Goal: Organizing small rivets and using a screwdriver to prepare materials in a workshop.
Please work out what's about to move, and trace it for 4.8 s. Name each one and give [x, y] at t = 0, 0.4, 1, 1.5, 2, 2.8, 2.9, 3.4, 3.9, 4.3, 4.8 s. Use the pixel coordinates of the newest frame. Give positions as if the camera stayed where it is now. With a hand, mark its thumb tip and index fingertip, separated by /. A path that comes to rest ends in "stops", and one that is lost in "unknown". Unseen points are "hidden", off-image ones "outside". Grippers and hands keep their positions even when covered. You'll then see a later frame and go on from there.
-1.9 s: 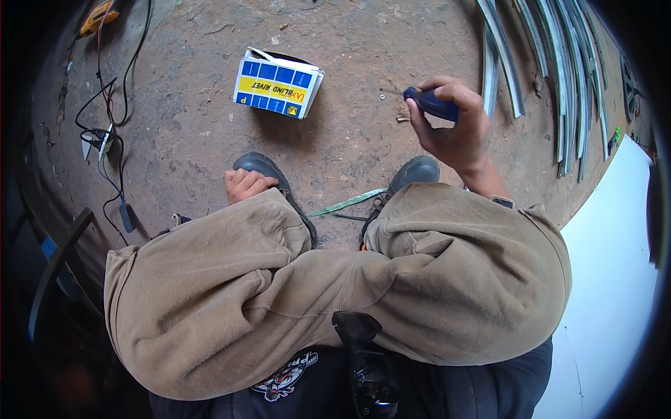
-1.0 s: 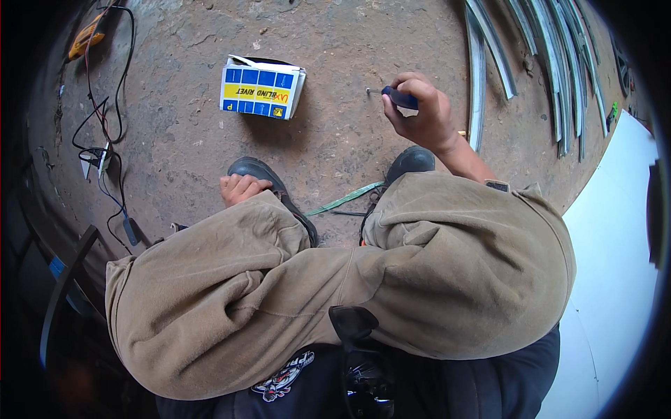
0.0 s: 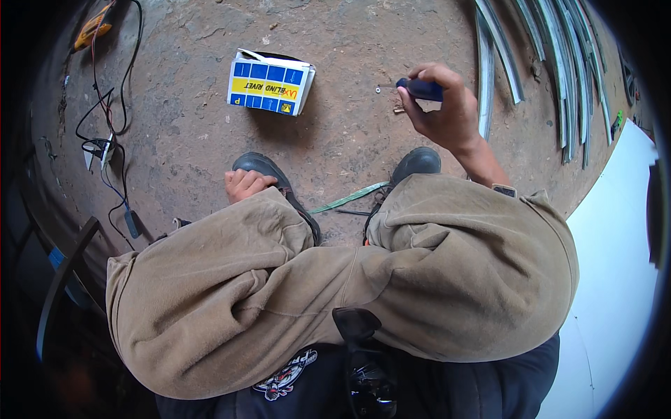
blue-handled screwdriver: [415, 89] [412, 89] [414, 87] [408, 113] [421, 107] [409, 115] [410, 108] [413, 114] [410, 113] [421, 110] [417, 111]
small silver rivet washer: [377, 90] [377, 90] [377, 90] [378, 107] stops
right hand: [401, 92]/[423, 72] [397, 94]/[417, 77] [401, 89]/[422, 71] [394, 116]/[411, 98] [399, 109]/[425, 94] [395, 113]/[416, 100] [396, 110]/[417, 94] [398, 114]/[421, 99] [398, 113]/[426, 99] [400, 112]/[431, 97] [400, 113]/[425, 95]

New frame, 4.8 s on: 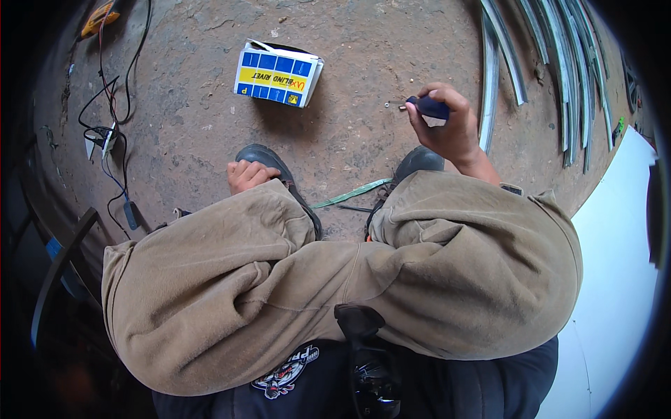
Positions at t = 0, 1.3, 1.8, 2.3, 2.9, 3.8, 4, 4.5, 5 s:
blue-handled screwdriver: [424, 106] [426, 104] [434, 101] [429, 101] [423, 108] [385, 117] [384, 116] [386, 113] [391, 113]
small silver rivet washer: [387, 105] [387, 105] [387, 105] [387, 105] [387, 105] [356, 116] stops
right hand: [406, 108]/[433, 90] [407, 106]/[438, 89] [411, 103]/[445, 87] [410, 104]/[440, 85] [402, 110]/[437, 93] [370, 125]/[386, 105] [372, 122]/[389, 103] [374, 119]/[392, 99] [376, 121]/[395, 99]

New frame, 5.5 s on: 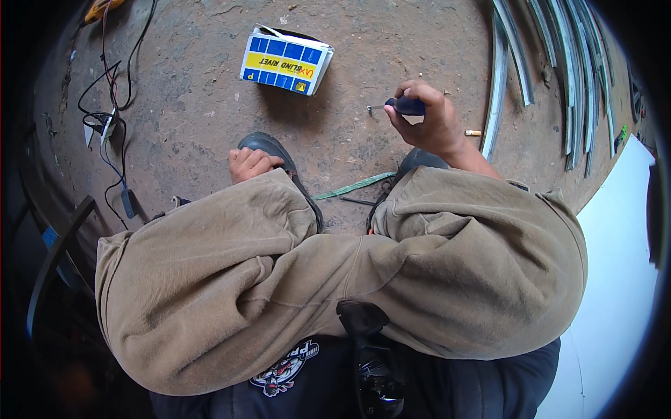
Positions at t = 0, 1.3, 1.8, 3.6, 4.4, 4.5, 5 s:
blue-handled screwdriver: [402, 106] [405, 105] [413, 100] hidden outside outside outside
right hand: [386, 112]/[407, 93] [387, 109]/[414, 90] [393, 106]/[421, 85] unknown

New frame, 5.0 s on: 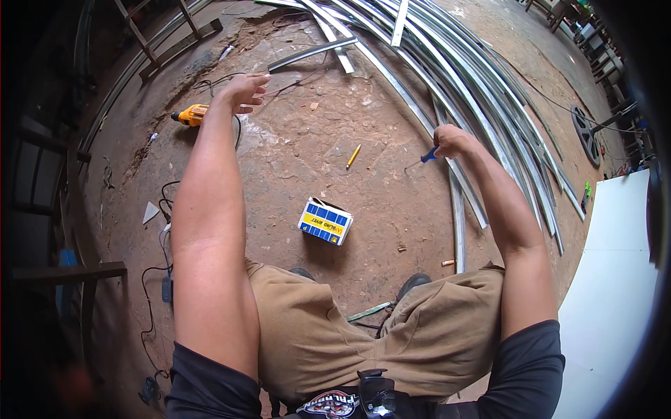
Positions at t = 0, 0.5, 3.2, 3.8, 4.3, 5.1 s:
blue-handled screwdriver: [427, 157] [439, 147] [429, 140] [428, 139] [423, 132] [422, 138]
right hand: [436, 153]/[446, 151] [447, 143]/[450, 136] [439, 135]/[438, 127] [438, 131]/[438, 129] [430, 128]/[433, 125] [433, 130]/[432, 129]

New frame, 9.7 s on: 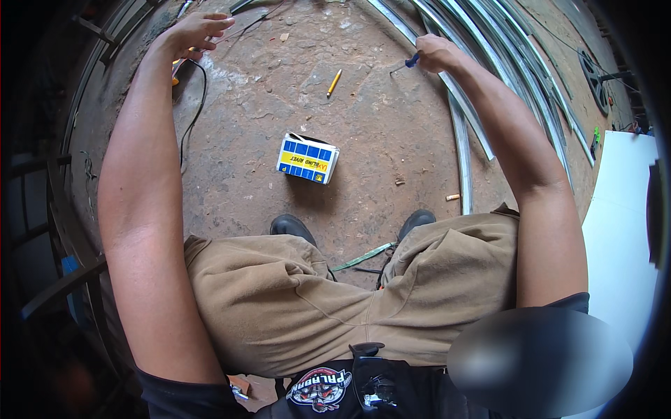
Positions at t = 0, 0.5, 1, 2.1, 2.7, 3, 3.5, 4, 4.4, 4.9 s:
right hand: [425, 59]/[425, 58] [427, 56]/[428, 55] [421, 51]/[420, 49] [421, 57]/[422, 52] [422, 59]/[424, 54] [419, 61]/[425, 53] [416, 60]/[424, 55] [420, 61]/[425, 57] [413, 53]/[421, 47] [410, 53]/[419, 44]

